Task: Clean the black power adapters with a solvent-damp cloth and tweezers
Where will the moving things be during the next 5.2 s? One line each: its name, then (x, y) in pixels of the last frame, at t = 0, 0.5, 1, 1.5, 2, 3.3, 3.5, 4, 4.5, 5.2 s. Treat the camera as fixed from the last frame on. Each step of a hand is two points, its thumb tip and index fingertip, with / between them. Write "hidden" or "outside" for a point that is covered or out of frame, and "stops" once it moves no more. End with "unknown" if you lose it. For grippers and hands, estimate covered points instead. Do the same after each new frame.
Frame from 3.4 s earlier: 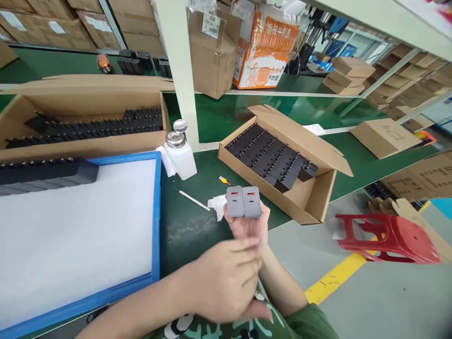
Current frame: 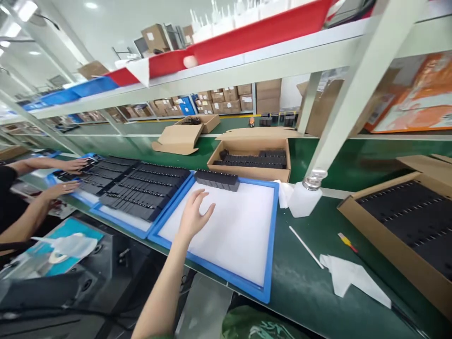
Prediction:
three black power adapters: (230, 183) (232, 183) (240, 185) (326, 308) (315, 304) (317, 301) stops
white cleaning cloth: (351, 277) (351, 277) (351, 277) (349, 274) (410, 313) (362, 186) (316, 188) (319, 182) stops
left hand: (214, 203)/(213, 195) (234, 185)/(236, 176) (251, 199)/(246, 181) (336, 332)/(328, 279) (322, 327)/(317, 271) outside/(315, 259) outside/(313, 259) outside/(315, 258) (332, 337)/(316, 259) (325, 335)/(319, 282)

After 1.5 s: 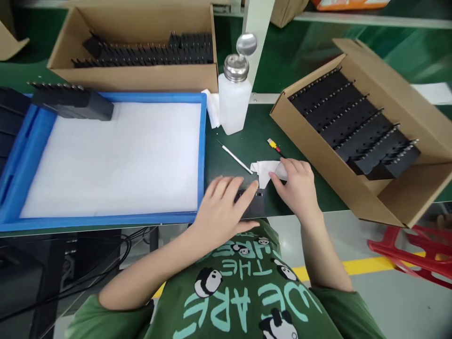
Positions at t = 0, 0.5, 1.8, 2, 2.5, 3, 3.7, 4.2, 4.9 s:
white cleaning cloth: (269, 171) (303, 184) (294, 47) (237, 77) (240, 62) (241, 64) (243, 62) (313, 69) (254, 214)
left hand: (253, 217)/(249, 184) (243, 219)/(241, 181) (250, 226)/(240, 171) (250, 225)/(238, 172) (250, 224)/(239, 171) (250, 222)/(241, 171) (246, 222)/(242, 189) (245, 217)/(245, 191) (239, 208)/(244, 191)
right hand: (272, 172)/(279, 159) (300, 184)/(307, 189) (285, 61)/(290, 34) (251, 81)/(226, 65) (251, 75)/(229, 62) (252, 80)/(228, 67) (254, 81)/(229, 68) (302, 78)/(291, 55) (252, 224)/(249, 209)

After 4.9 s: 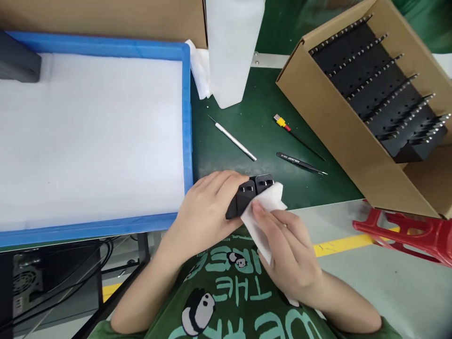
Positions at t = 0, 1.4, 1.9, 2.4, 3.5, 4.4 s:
three black power adapters: (247, 195) (244, 195) (236, 190) (238, 190) hidden (248, 191)
white cleaning cloth: (263, 213) (285, 171) (264, 176) (272, 174) (235, 183) (341, 147)
left hand: (241, 204)/(247, 182) (271, 239)/(280, 221) (269, 219)/(275, 211) (268, 218)/(276, 211) (270, 217)/(276, 211) (260, 234)/(267, 213)
right hand: (260, 225)/(259, 208) (286, 171)/(267, 168) (273, 167)/(254, 186) (277, 165)/(258, 180) (240, 172)/(227, 186) (335, 145)/(337, 132)

